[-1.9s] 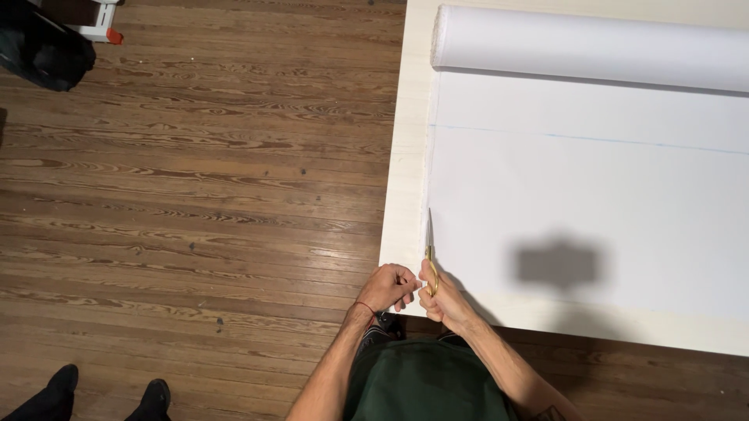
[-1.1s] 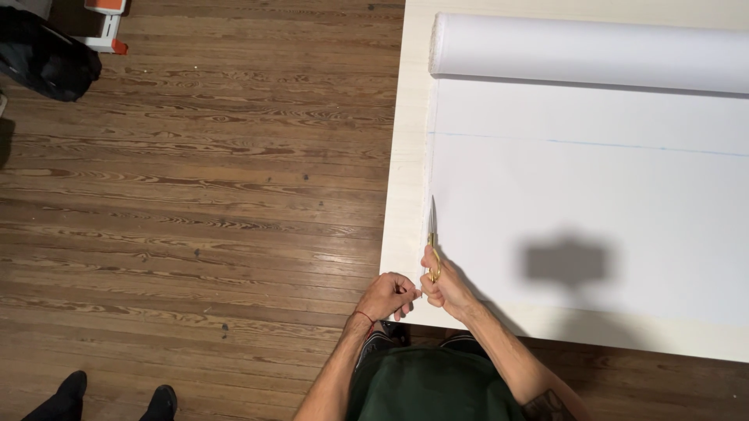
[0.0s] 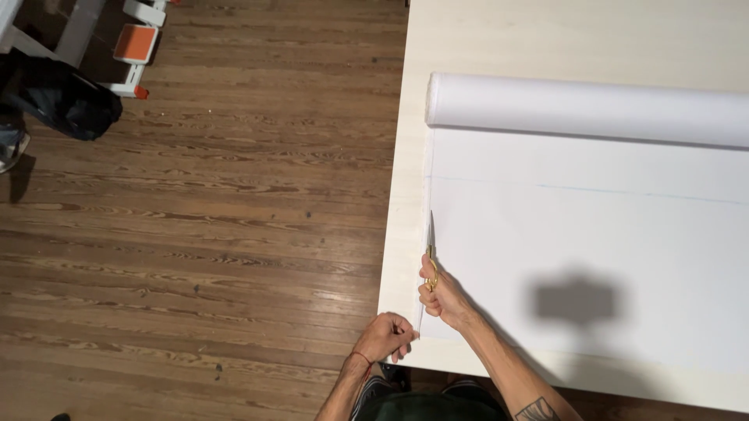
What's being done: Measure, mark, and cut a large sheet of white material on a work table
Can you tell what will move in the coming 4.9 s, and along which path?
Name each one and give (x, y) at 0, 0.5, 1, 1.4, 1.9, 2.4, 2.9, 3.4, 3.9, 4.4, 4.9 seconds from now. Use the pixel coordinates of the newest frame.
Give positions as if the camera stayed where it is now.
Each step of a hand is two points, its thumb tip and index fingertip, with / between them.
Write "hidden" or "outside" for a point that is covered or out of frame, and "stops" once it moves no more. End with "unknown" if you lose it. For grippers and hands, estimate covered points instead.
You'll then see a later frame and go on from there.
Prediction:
gold-handled scissors: (431, 250) (432, 236) (432, 225) (434, 217) (434, 201) (436, 191) (442, 174) (444, 240) (562, 343) outside outside
narrow white fabric strip: (419, 302) (417, 297) (418, 288) (419, 281) (419, 272) (421, 263) (423, 245) (424, 283) (509, 362) outside outside
left hand: (420, 334)/(412, 343) (419, 335)/(410, 344) (418, 334)/(410, 344) (418, 335)/(410, 343) (417, 336)/(409, 345) (418, 337)/(410, 345) (420, 333)/(414, 343) (416, 348)/(413, 350) (528, 400)/(530, 392) outside outside
right hand: (423, 255)/(422, 277) (424, 240)/(423, 263) (422, 227)/(426, 250) (424, 216)/(426, 240) (426, 200)/(431, 226) (427, 193)/(436, 217) (438, 171)/(447, 196) (436, 279)/(434, 262) (508, 386)/(532, 370) outside outside

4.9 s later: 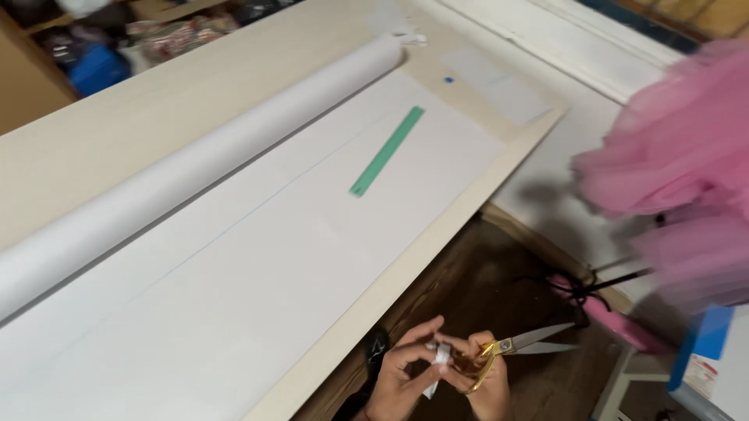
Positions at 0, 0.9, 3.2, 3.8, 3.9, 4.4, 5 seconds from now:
gold-handled scissors: (503, 347) (470, 1) hidden hidden hidden hidden hidden
narrow white fabric strip: (441, 357) (439, 30) hidden hidden hidden hidden hidden
green plastic ruler: (387, 151) (387, 151) (329, 278) (220, 370) (210, 378) outside outside
blue tailor's chalk: (448, 80) (448, 80) (342, 162) (253, 278) (246, 296) (185, 383) outside
left hand: (446, 361)/(449, 356) (425, 204)/(408, 193) (333, 304)/(306, 305) (219, 403)/(196, 417) (209, 413)/outside outside outside
right hand: (441, 361)/(470, 351) (441, 32)/(455, 16) (331, 169)/(329, 160) (255, 285)/(248, 287) (250, 302)/(243, 305) (192, 387)/(183, 387) outside

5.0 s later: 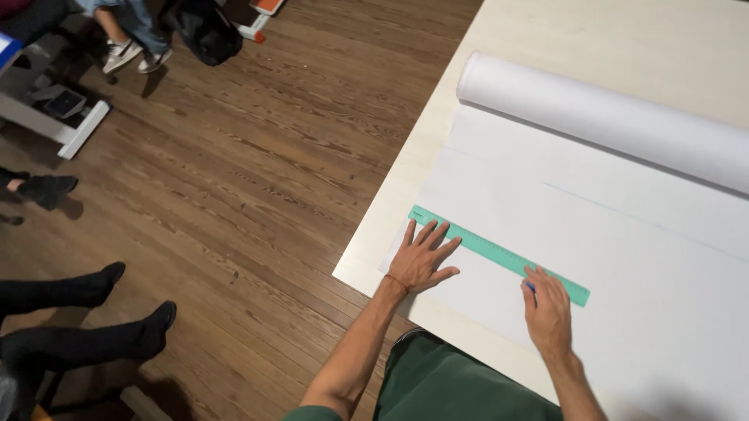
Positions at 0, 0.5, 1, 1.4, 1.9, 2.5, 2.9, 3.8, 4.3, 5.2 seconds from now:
green plastic ruler: (499, 255) (492, 246) (490, 243) (489, 237) (500, 213) stops
blue tailor's chalk: (530, 285) (526, 277) (532, 265) (502, 231) (524, 239) (527, 238) (527, 236) (478, 192) stops
left hand: (458, 271)/(461, 237) (456, 262)/(456, 236) (454, 259)/(455, 235) (455, 256)/(455, 231) (469, 231)/(468, 204) stops
right hand: (524, 286)/(523, 279) (517, 274)/(520, 271) (527, 263)/(523, 257) (502, 234)/(501, 227) (520, 238)/(521, 236) (522, 238)/(523, 236) (525, 237)/(525, 234) (477, 194)/(480, 190) stops

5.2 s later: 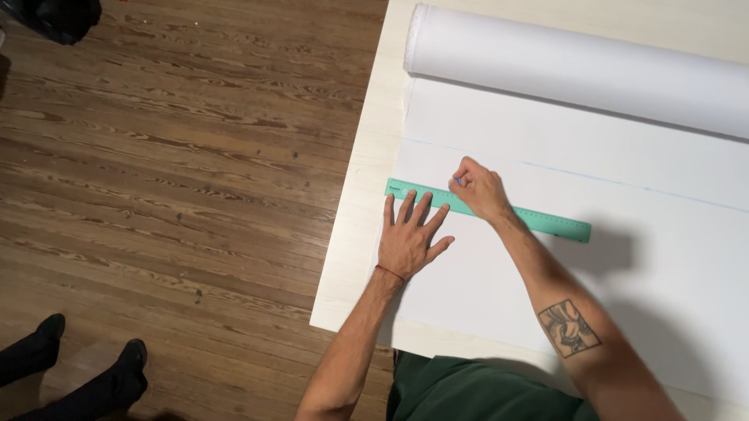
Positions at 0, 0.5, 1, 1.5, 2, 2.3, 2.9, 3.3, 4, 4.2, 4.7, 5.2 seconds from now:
green plastic ruler: (488, 210) (488, 210) (488, 210) (488, 210) (488, 210) (488, 210) (488, 210) (491, 217) (606, 245) (614, 243) (611, 240) (607, 240)
blue tailor's chalk: (456, 181) (457, 175) (536, 193) (512, 199) (513, 196) (512, 195) (511, 196) (571, 189) (696, 292) (714, 292) (713, 268) (585, 221)
left hand: (454, 237)/(447, 207) (455, 236)/(448, 206) (454, 239)/(447, 208) (453, 240)/(446, 210) (453, 240)/(447, 210) (453, 240)/(447, 209) (454, 242)/(448, 211) (452, 243)/(446, 213) (568, 289)/(560, 244) (578, 291)/(567, 244) (581, 285)/(568, 241) (582, 286)/(569, 243)
right hand: (450, 186)/(456, 180) (459, 170)/(461, 166) (539, 194)/(541, 187) (511, 203)/(513, 195) (511, 200)/(513, 192) (508, 199)/(512, 192) (502, 199)/(509, 194) (576, 184)/(584, 187) (703, 290)/(711, 299) (721, 291)/(730, 300) (721, 267)/(732, 266) (583, 221)/(588, 213)

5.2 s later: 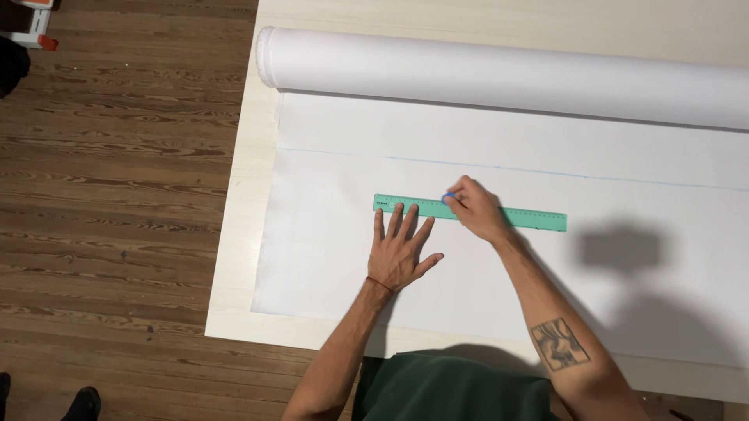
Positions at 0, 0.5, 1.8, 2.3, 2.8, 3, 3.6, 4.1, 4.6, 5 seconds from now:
green plastic ruler: (469, 213) (469, 213) (469, 213) (469, 213) (469, 213) (469, 213) (469, 213) (476, 216) (577, 230) (591, 224)
blue tailor's chalk: (448, 198) (440, 192) (512, 174) (496, 198) (493, 196) (493, 197) (494, 195) (544, 198) (661, 245) (676, 238)
left hand: (445, 256)/(433, 219) (444, 255)/(432, 219) (445, 254)/(433, 220) (446, 256)/(434, 219) (445, 255)/(434, 219) (445, 255)/(434, 220) (445, 256)/(434, 220) (449, 262)/(438, 224) (555, 279)/(538, 237) (567, 274)/(548, 231)
right hand: (446, 198)/(449, 191) (438, 197)/(441, 190) (513, 174)/(517, 169) (496, 201)/(496, 193) (493, 203)/(493, 196) (491, 204)/(493, 195) (487, 200)/(491, 192) (550, 196)/(556, 194) (664, 245)/(675, 244) (681, 239)/(687, 235)

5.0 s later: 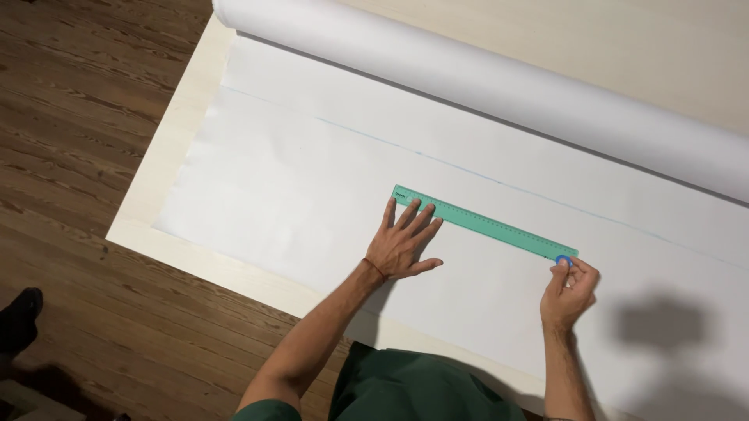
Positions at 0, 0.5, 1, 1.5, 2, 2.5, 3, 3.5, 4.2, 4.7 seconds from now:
blue tailor's chalk: (563, 260) (557, 260) (470, 206) (456, 199) (456, 198) (459, 197) (514, 195) (510, 219) (508, 216) (542, 222)
right hand: (566, 261)/(573, 259) (559, 258)/(565, 257) (472, 208)/(478, 198) (455, 201)/(458, 194) (450, 202)/(456, 195) (451, 202)/(457, 195) (514, 197)/(521, 190) (512, 222)/(513, 214) (503, 222)/(509, 216) (549, 221)/(553, 217)

